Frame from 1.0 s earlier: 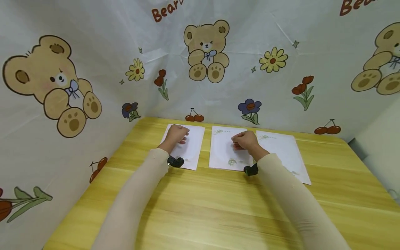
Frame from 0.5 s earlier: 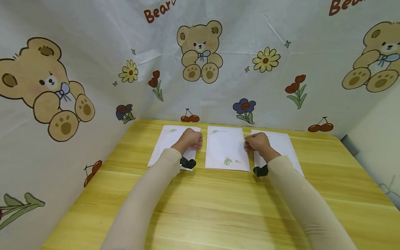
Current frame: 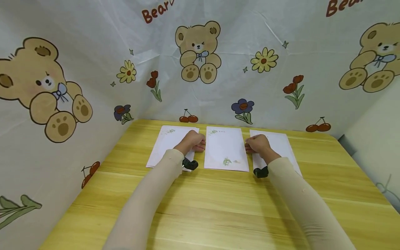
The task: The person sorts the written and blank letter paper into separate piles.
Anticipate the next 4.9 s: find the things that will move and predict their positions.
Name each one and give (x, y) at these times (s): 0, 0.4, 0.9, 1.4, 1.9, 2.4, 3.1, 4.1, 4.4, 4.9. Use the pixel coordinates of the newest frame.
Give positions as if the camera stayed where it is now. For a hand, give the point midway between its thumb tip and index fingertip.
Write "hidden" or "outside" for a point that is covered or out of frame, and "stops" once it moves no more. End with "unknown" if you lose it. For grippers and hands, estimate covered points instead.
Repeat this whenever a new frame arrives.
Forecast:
written floral letter sheet: (225, 148) (225, 147) (225, 145) (231, 142) (243, 143) (262, 146) (274, 151) (274, 155) stops
left hand: (206, 140) (206, 140) (206, 140) (210, 137) (224, 140) (244, 142) (256, 147) (253, 140) (236, 129) (208, 133)
right hand: (250, 141) (248, 140) (247, 140) (253, 138) (263, 139) (285, 142) (299, 146) (298, 147) (283, 141) (255, 139)

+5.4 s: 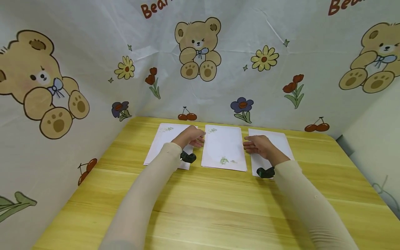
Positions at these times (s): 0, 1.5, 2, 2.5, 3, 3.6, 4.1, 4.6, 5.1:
blank floral letter sheet: (224, 147) (229, 141) (228, 137) (215, 137) (193, 136) (174, 141) (171, 144) stops
left hand: (207, 136) (205, 136) (211, 134) (200, 132) (179, 132) (161, 134) (158, 136) (155, 138) (177, 131)
right hand: (249, 138) (250, 136) (249, 133) (237, 134) (216, 134) (198, 138) (195, 141) (197, 141) (230, 136)

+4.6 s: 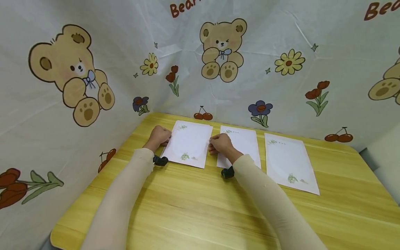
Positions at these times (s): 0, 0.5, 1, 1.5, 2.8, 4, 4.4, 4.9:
written floral letter sheet: (239, 147) (239, 147) (239, 147) (239, 147) (240, 149) (244, 140) (259, 142) (278, 150)
left hand: (172, 135) (194, 130) (218, 139) (223, 140) (224, 137) (230, 135) (244, 138) (260, 146)
right hand: (213, 141) (247, 139) (269, 143) (266, 144) (267, 144) (268, 144) (285, 145) (304, 151)

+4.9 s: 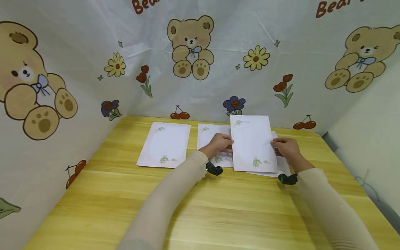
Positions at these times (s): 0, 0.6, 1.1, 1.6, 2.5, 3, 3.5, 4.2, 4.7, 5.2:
written floral letter sheet: (253, 142) (261, 146) (264, 151) stops
blank floral letter sheet: (215, 145) (215, 145) (215, 145) (215, 145) (215, 145) (215, 145) (215, 144) (215, 146) (214, 139) (207, 137)
left hand: (236, 140) (246, 144) (248, 147) (247, 146) (198, 130) (199, 132) (200, 132) (199, 133) (199, 133) (193, 133)
right hand: (276, 142) (285, 145) (289, 150) (290, 150) (246, 134) (240, 135) (240, 135) (236, 138) (237, 135) (230, 133)

